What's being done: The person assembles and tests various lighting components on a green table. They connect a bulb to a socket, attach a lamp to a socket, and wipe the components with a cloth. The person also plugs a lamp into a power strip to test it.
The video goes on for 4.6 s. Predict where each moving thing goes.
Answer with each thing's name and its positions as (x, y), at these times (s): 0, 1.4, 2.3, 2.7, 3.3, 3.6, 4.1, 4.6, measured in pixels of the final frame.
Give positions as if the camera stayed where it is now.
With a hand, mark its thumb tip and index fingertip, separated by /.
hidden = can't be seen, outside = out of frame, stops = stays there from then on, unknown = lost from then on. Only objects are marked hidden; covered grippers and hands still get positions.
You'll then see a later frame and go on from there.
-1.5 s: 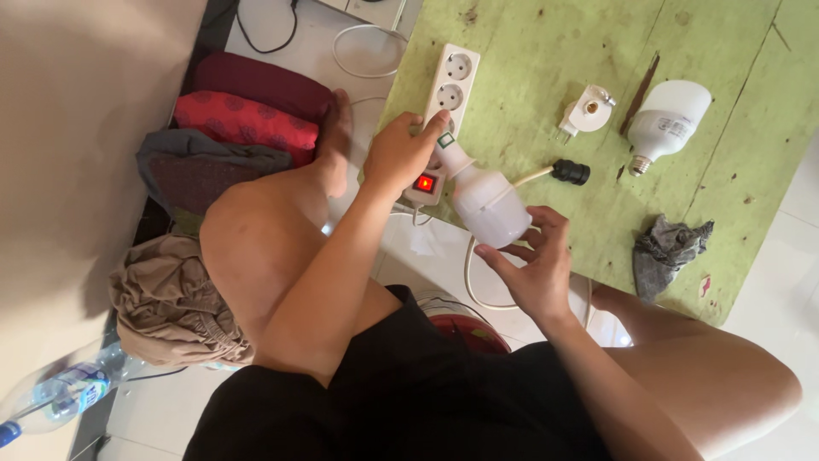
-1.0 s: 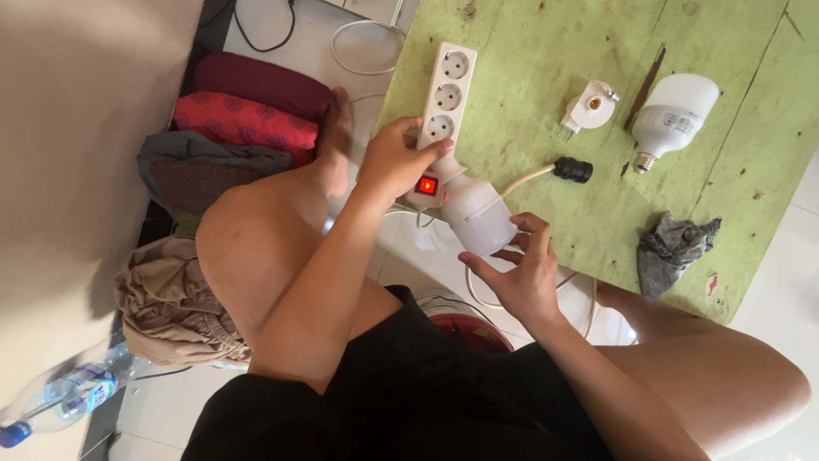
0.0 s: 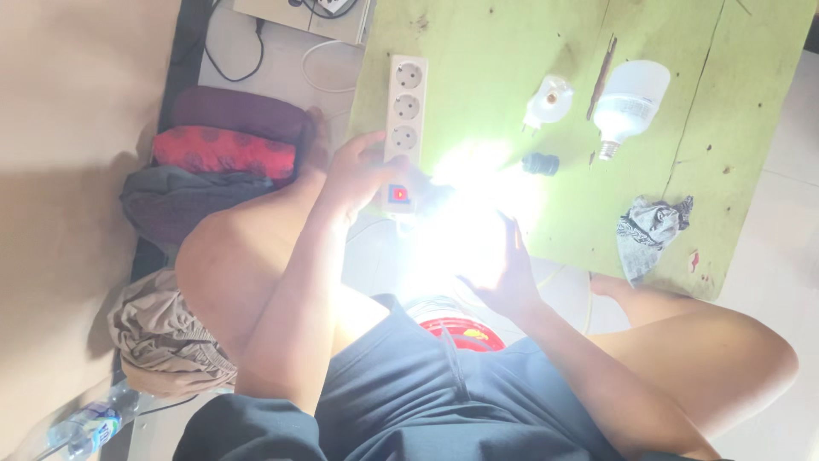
large white LED bulb: (461, 228) (463, 223) (457, 208) (458, 210) (458, 209) (462, 206) (455, 216) (499, 228)
white plug-in bulb socket with green switch: (420, 182) (418, 179) (416, 161) (416, 161) (416, 161) (416, 161) (416, 157) (463, 160)
left hand: (403, 168)/(386, 140) (405, 160)/(384, 139) (398, 169)/(378, 126) (419, 195)/(396, 138) (420, 196)/(398, 137) (419, 191)/(401, 142) stops
right hand: (454, 269)/(490, 211) (457, 267)/(490, 208) (455, 250)/(494, 202) (454, 251)/(494, 206) (458, 249)/(499, 204) (455, 244)/(495, 198) (412, 180)/(431, 149) (454, 177)/(471, 143)

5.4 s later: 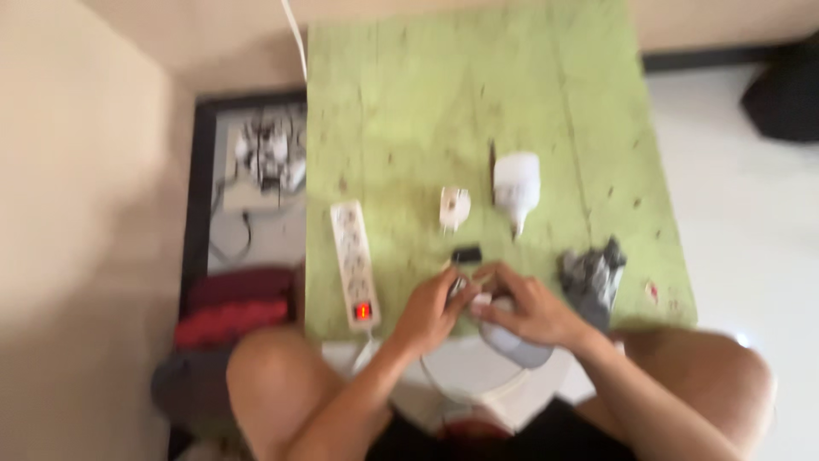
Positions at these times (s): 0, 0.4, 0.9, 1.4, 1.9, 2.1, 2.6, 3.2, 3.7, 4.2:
large white LED bulb: (514, 333) (506, 291) (521, 257) (521, 263) (512, 262) (512, 261) (509, 272) (509, 272) (506, 264) (508, 253)
white plug-in bulb socket with green switch: (468, 295) (455, 274) (461, 248) (456, 256) (451, 254) (450, 253) (446, 251) stops
left hand: (476, 288)/(466, 285) (446, 259)/(453, 267) (453, 244)/(458, 239) (446, 249)/(451, 247) (439, 244)/(446, 247) (433, 242)/(443, 250) (426, 237)/(439, 245) (426, 235)/(439, 241) stops
right hand: (479, 312)/(480, 280) (520, 265)/(511, 252) (560, 245)/(538, 250) (565, 246)/(535, 265) (557, 252)/(524, 265) (544, 261)/(525, 246) (555, 254)/(526, 260) (547, 270)/(524, 262) (552, 268)/(526, 253) (543, 277)/(549, 209)

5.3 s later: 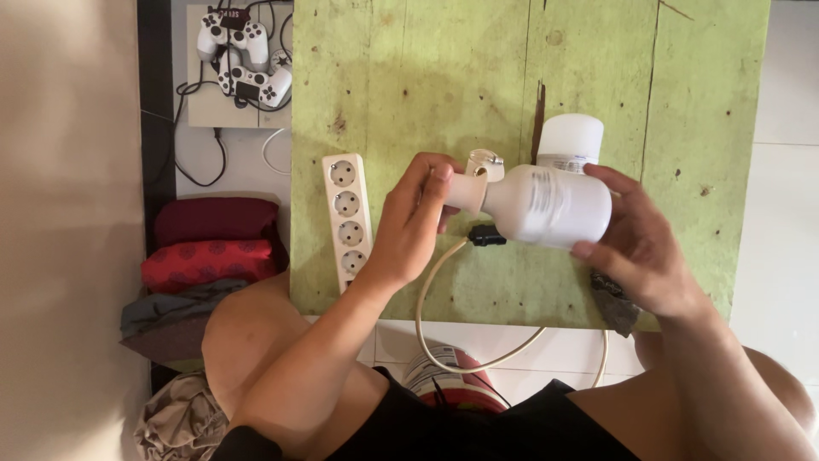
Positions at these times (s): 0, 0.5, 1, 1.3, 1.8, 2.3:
large white LED bulb: (549, 206) (553, 214) (544, 207) (633, 178) (644, 163) (588, 183)
white plug-in bulb socket with green switch: (465, 192) (470, 196) (443, 188) (442, 207) (435, 171) (411, 164)
left hand: (443, 171)/(460, 178) (447, 177)/(464, 180) (422, 158)/(450, 175) (424, 165)/(447, 190) (424, 160)/(431, 158) (411, 182)/(400, 161)
right hand: (584, 249)/(588, 175) (615, 219)/(571, 194) (559, 261)/(598, 178) (661, 232)/(654, 157) (687, 216)/(659, 153) (605, 232)/(638, 155)

